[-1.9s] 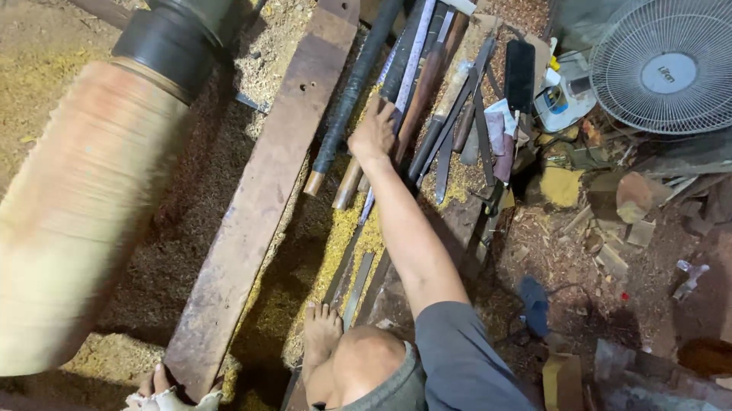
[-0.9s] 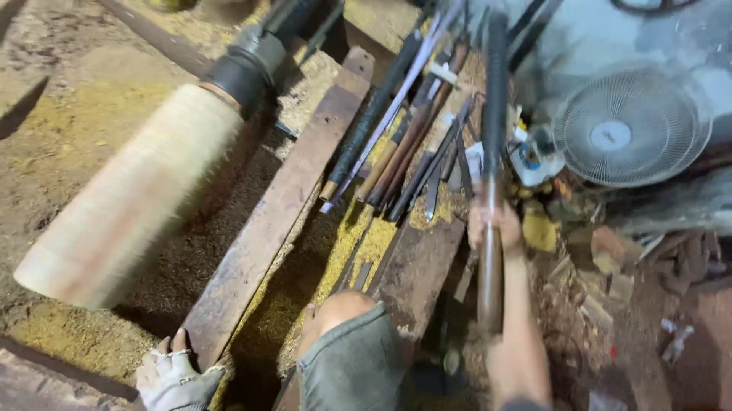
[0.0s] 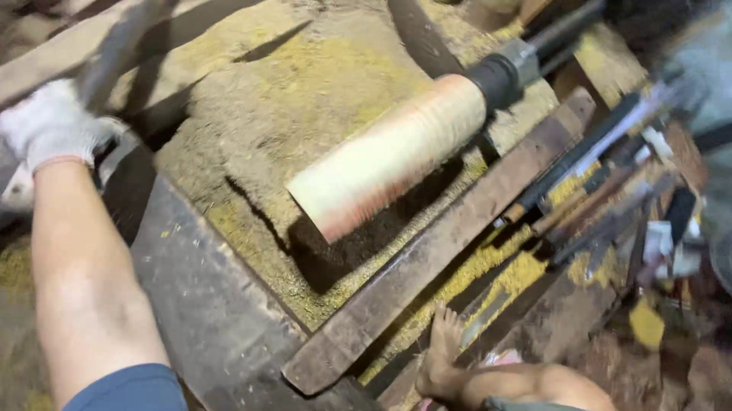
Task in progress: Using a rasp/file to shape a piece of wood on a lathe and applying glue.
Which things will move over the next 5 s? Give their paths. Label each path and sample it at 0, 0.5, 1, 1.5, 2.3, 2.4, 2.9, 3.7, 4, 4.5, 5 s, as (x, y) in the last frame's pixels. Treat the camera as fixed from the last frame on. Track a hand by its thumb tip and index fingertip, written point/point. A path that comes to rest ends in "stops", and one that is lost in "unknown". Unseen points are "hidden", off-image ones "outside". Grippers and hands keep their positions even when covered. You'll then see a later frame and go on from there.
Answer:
long turning chisel with black-wrapped handle: (639, 305) (605, 358) (616, 387) (526, 374) (479, 312) (478, 309) (470, 317) (459, 337) (459, 333) (466, 325) (474, 314)
metal tool rest bar on a block base: (112, 55) (249, 120) (358, 265) (338, 304) (323, 295) stops
left hand: (109, 126)/(69, 96) (152, 256)/(136, 219) (302, 300)/(301, 273) (362, 301)/(341, 276) (386, 253)/(382, 241) (385, 253)/(382, 241) (386, 255)/(382, 242) (386, 246)/(385, 242) (386, 246)/(383, 240) (386, 241)/(381, 242) (385, 248)/(382, 242)

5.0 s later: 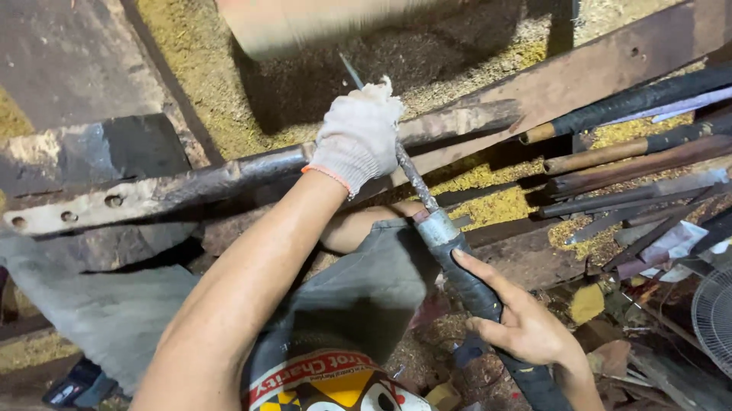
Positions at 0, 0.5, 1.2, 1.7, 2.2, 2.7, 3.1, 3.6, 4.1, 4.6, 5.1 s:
long turning chisel with black-wrapped handle: (457, 263) (451, 266) (430, 279) (423, 280) (439, 269) (453, 258) (451, 260) (438, 269) (428, 273) (423, 275) (433, 269)
left hand: (385, 131)/(385, 121) (385, 136)/(387, 122) (386, 134)/(386, 122) (392, 116)/(381, 112) (382, 132)/(383, 121) (386, 131)/(383, 120) (384, 135)/(384, 122) (388, 128)/(385, 120) (382, 133)/(383, 120) (394, 119)/(390, 114) (388, 123)/(389, 111)
right hand: (480, 328)/(457, 257) (465, 332)/(450, 261) (447, 347)/(433, 272) (431, 344)/(422, 273) (453, 330)/(439, 265) (471, 318)/(451, 253) (474, 320)/(454, 255) (455, 330)/(441, 264) (439, 336)/(426, 269) (417, 338)/(418, 275) (438, 339)/(430, 275)

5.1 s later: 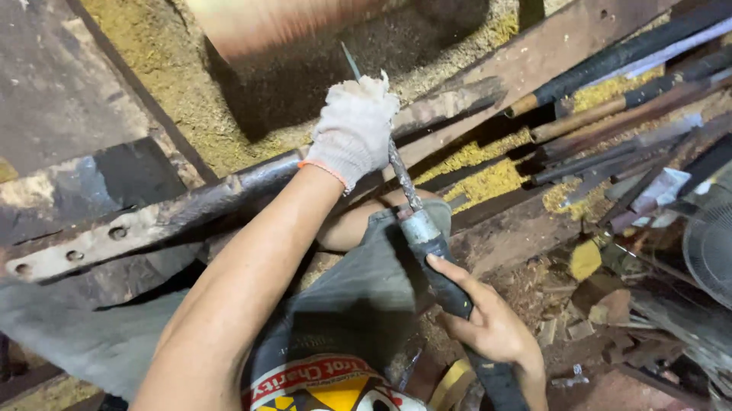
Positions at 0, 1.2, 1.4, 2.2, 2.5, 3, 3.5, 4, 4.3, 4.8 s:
long turning chisel with black-wrapped handle: (437, 263) (452, 250) (451, 248) (434, 257) (424, 260) (418, 265) (427, 261) (442, 251) stops
right hand: (449, 330)/(434, 268) (478, 307)/(453, 250) (470, 304)/(451, 249) (452, 325)/(431, 261) (433, 331)/(421, 272) (413, 332)/(412, 271) (439, 321)/(429, 265) (462, 309)/(440, 249) (469, 299)/(445, 241) (467, 301)/(450, 246)

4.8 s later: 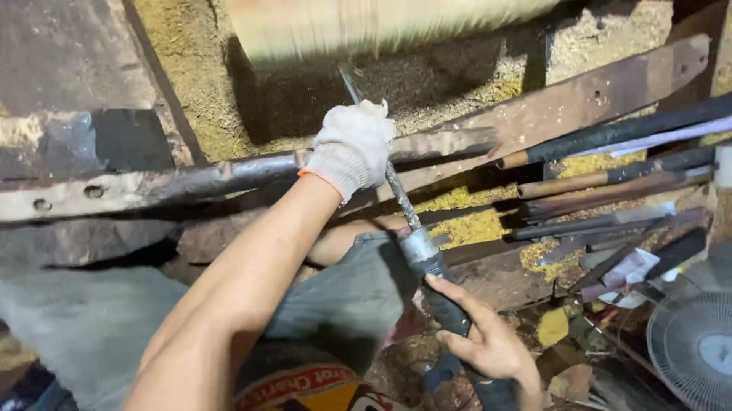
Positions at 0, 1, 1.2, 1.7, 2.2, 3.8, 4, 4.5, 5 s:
long turning chisel with black-wrapped handle: (435, 279) (422, 286) (423, 286) (431, 319) outside (606, 143) stops
metal tool rest bar on a block base: (245, 174) (245, 174) (245, 174) (245, 174) (245, 174) hidden (444, 95) (342, 109) (326, 111)
pale wooden log with red streaks: (377, 23) (377, 23) (377, 23) (377, 23) (377, 23) (377, 23) (377, 23) outside outside
left hand: (385, 147)/(382, 133) (388, 146)/(386, 132) (387, 149)/(386, 135) (399, 132)/(409, 95) outside unknown
right hand: (446, 338)/(438, 279) (423, 352)/(418, 290) (419, 350)/(418, 287) (413, 377)/(432, 311) outside outside (456, 58)/(458, 46) (444, 78)/(445, 78) (428, 80)/(429, 81)

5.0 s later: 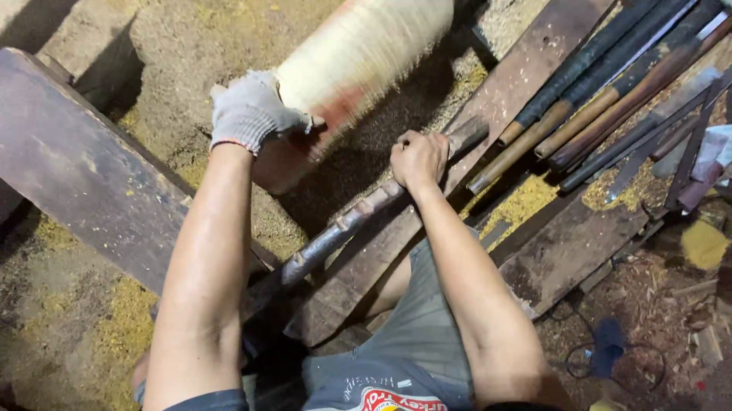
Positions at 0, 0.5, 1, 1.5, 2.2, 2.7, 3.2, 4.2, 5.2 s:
metal tool rest bar on a block base: (326, 242) (327, 241) (324, 235) (324, 232) (317, 232) (313, 234) (308, 236) stops
pale wooden log with red streaks: (343, 74) (340, 86) (332, 89) (324, 103) (330, 81) (323, 87) (332, 89) (337, 93) (340, 93)
left hand: (323, 127)/(269, 98) (319, 128)/(279, 88) (311, 122)/(265, 105) (279, 97)/(261, 105) (292, 104)/(265, 96) (273, 117)/(242, 113) (257, 103)/(254, 119) (270, 109)/(264, 105) (267, 107)/(258, 107)
right hand: (398, 145)/(401, 142) (397, 149)/(400, 144) (399, 149)/(401, 144) (409, 151)/(409, 146) (410, 152)/(411, 147) (411, 151)/(410, 145) (411, 152)/(412, 146) (414, 149)/(413, 142) (415, 147)/(414, 140)

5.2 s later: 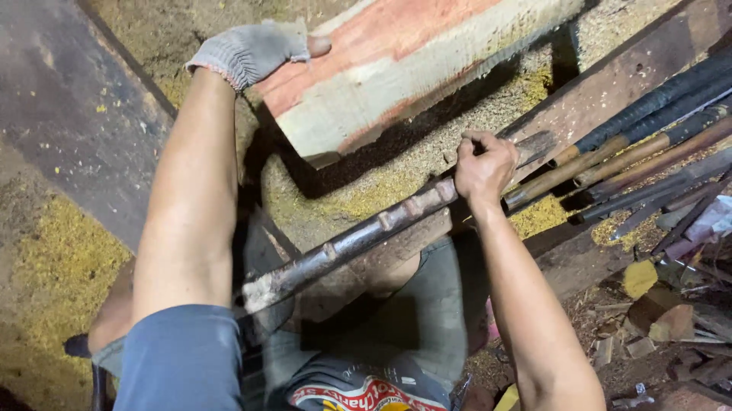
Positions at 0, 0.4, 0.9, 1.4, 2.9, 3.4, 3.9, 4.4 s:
long turning chisel with black-wrapped handle: (652, 123) (652, 123) (652, 123) (652, 123) (652, 123) (728, 83) outside outside
metal tool rest bar on a block base: (360, 236) (359, 232) (347, 219) (344, 214) hidden hidden (417, 209) (377, 256)
pale wooden log with red streaks: (412, 59) (420, 51) (426, 21) stops
left hand: (328, 54)/(303, 41) (340, 59)/(316, 48) (357, 159)/(335, 96) (338, 248)/(309, 234) unknown
right hand: (467, 145)/(466, 136) (466, 142)/(465, 134) (468, 127)/(469, 118) (473, 111)/(473, 102) unknown

